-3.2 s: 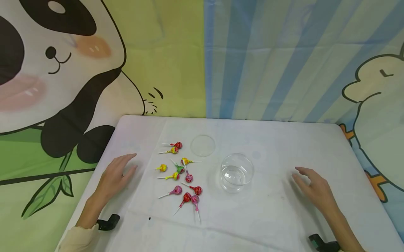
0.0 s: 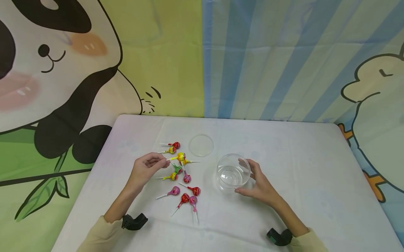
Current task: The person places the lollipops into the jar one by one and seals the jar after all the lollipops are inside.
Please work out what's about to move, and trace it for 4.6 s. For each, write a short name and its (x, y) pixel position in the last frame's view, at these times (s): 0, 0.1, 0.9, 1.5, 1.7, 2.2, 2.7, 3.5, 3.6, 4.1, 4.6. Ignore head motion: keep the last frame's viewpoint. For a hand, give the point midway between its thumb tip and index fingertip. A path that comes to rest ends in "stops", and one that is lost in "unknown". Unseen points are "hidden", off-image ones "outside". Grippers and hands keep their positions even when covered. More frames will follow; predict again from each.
clear plastic jar: (233, 173) (233, 173) (226, 173) stops
yellow lollipop: (181, 157) (185, 157) (215, 168) (220, 169) (218, 175) stops
left hand: (164, 162) (168, 162) (196, 169) (202, 164) (198, 162) (181, 163) (177, 167) (176, 207) (175, 209) (173, 215) (170, 214)
right hand: (238, 177) (238, 177) (231, 177) stops

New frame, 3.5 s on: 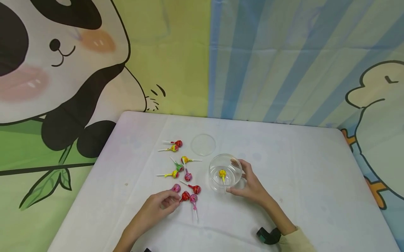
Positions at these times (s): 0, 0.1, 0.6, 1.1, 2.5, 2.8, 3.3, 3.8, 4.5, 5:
red lollipop: (185, 196) (185, 196) (185, 196) (185, 197) (205, 174) (213, 171) stops
left hand: (177, 204) (177, 207) (174, 213) (171, 212) (186, 179) (195, 174) (198, 174) (184, 179) (167, 190) (163, 188)

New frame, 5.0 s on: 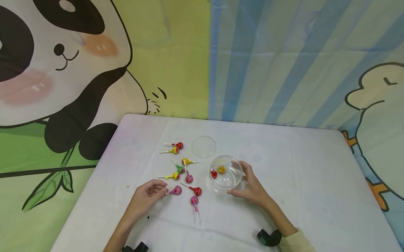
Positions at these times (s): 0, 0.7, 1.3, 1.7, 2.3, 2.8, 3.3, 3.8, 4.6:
pink lollipop: (189, 178) (189, 178) (189, 178) (189, 178) (190, 181) (191, 182) (200, 166) (212, 167) (215, 180)
left hand: (164, 189) (175, 172) (182, 159) (184, 161) (178, 171) (178, 180) (181, 168) (194, 168) (192, 168)

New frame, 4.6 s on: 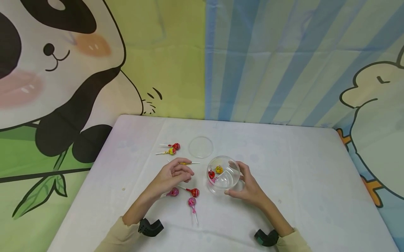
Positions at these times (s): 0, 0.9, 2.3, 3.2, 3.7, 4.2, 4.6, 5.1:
yellow lollipop: hidden hidden hidden (180, 166) (180, 166) (197, 163) (221, 164) (230, 168)
left hand: (189, 170) (194, 167) (188, 161) (166, 170) (169, 167) (180, 166) (203, 165) (214, 166)

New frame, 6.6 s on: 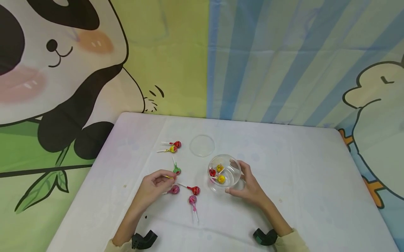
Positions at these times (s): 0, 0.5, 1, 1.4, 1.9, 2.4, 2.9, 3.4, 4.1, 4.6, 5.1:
pink lollipop: (175, 190) (175, 190) (175, 190) (176, 189) (177, 189) (177, 188) (176, 180) (189, 166) (209, 167) (231, 176) (231, 176)
left hand: (173, 180) (154, 190) (156, 198) (158, 197) (157, 194) (162, 191) (160, 183) (169, 170) (189, 170) (198, 163) (188, 165)

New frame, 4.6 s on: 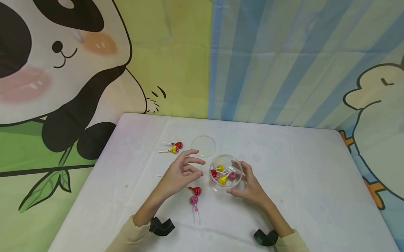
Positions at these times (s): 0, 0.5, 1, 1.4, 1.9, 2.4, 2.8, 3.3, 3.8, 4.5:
left hand: (199, 163) (190, 165) (160, 161) (154, 164) (152, 167) (175, 187) (192, 210) (196, 220) (184, 207) (171, 204)

